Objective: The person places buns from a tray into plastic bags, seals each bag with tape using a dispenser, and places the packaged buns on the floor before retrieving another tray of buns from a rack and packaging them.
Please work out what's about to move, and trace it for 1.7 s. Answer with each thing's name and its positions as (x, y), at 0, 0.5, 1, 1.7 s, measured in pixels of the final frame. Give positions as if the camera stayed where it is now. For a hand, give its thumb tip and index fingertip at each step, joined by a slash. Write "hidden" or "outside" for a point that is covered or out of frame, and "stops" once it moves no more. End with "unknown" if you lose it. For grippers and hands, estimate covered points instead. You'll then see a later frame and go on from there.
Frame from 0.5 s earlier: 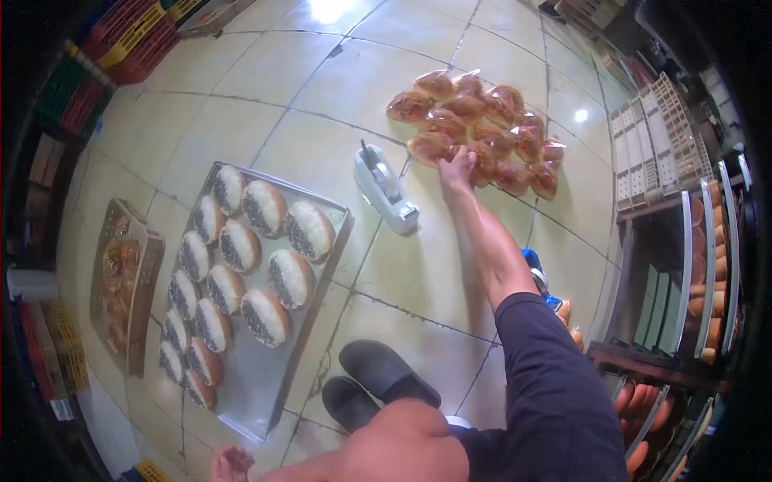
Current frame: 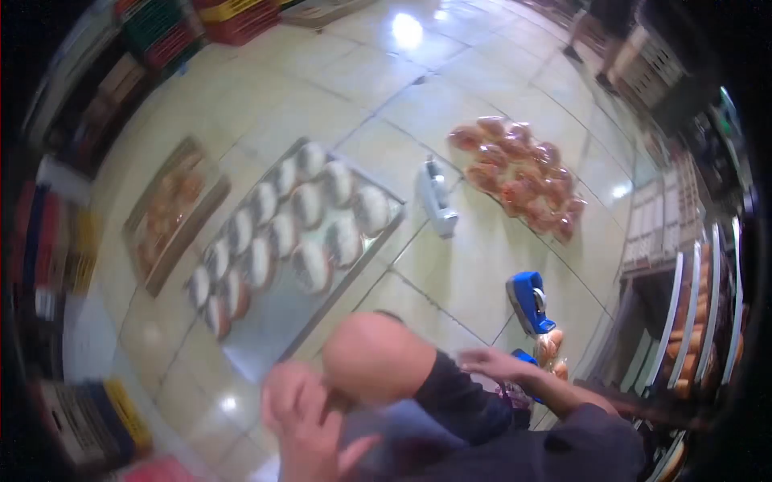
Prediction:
clear plastic bag: hidden hidden (386, 460) (298, 350)
left hand: (358, 429)/(343, 407) (387, 473)/(380, 467) (364, 460)/(359, 452) (282, 356)/(275, 346)
right hand: (467, 361)/(463, 365) (472, 403)/(457, 386) (390, 438)/(368, 435) (310, 302)/(277, 296)

